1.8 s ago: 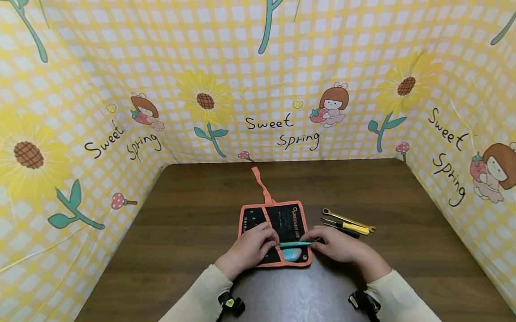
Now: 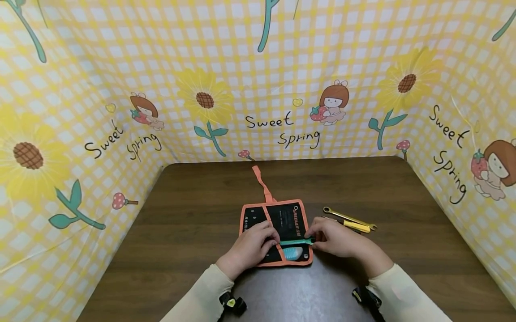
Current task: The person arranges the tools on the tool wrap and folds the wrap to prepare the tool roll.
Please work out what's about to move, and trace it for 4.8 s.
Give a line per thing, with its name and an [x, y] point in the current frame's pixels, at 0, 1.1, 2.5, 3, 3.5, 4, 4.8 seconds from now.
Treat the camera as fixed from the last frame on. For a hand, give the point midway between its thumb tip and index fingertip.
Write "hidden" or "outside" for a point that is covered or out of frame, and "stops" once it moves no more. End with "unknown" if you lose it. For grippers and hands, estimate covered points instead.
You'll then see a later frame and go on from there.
right hand: [298, 242] [290, 241] [286, 240] [287, 241] [287, 241] [289, 240] [301, 234]

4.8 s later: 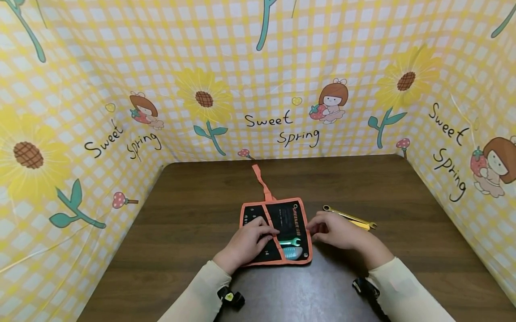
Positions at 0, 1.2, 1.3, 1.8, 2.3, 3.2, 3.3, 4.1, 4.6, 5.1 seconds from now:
right hand: [301, 233] [330, 213] [332, 213] [342, 211] [350, 214] [352, 220] [352, 220] [349, 216] stops

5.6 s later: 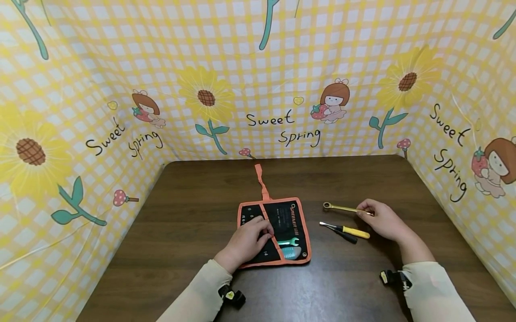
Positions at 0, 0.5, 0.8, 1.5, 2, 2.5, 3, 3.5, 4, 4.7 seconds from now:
gold wrench: [348, 209] [339, 207] [331, 209] [312, 216] [304, 219] [297, 223] [294, 226] [293, 226] [292, 229] [290, 231]
right hand: [345, 210] [338, 208] [330, 210] [311, 215] [303, 218] [297, 220] [294, 223] [292, 224] [292, 223] [287, 227]

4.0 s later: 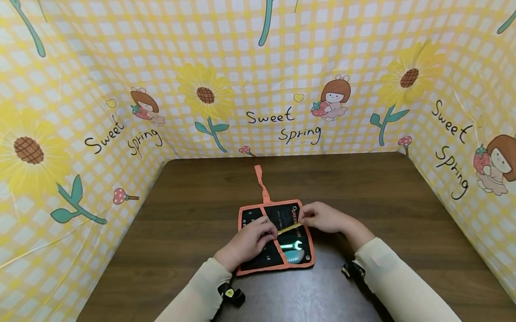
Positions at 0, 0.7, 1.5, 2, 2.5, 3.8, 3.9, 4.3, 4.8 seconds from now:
gold wrench: [293, 227] [290, 229] [292, 229] [293, 229] [292, 231] [287, 231] [287, 231] [284, 232] [284, 233]
right hand: [292, 221] [288, 225] [290, 229] [293, 229] [295, 229] [284, 230] [283, 230] stops

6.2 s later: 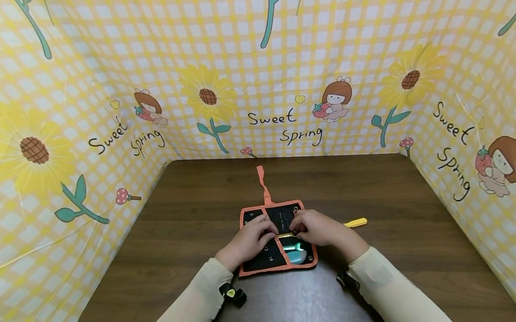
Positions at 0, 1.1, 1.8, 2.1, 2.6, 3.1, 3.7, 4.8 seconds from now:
yellow-handled screwdriver: [353, 224] [353, 224] [353, 224] [353, 224] [353, 224] [348, 226] [346, 224] [329, 221]
right hand: [284, 232] [315, 214] [333, 215] [339, 217] [347, 220] [348, 222] [348, 222] [332, 220]

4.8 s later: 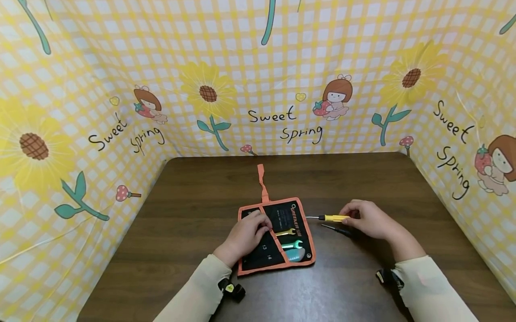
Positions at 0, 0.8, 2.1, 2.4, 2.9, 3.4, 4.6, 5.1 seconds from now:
yellow-handled screwdriver: [329, 218] [306, 219] [292, 221] [289, 222] [287, 223] [286, 223] [281, 225] [280, 225]
right hand: [332, 218] [309, 218] [294, 218] [291, 219] [288, 220] [288, 220] [281, 222] [277, 223]

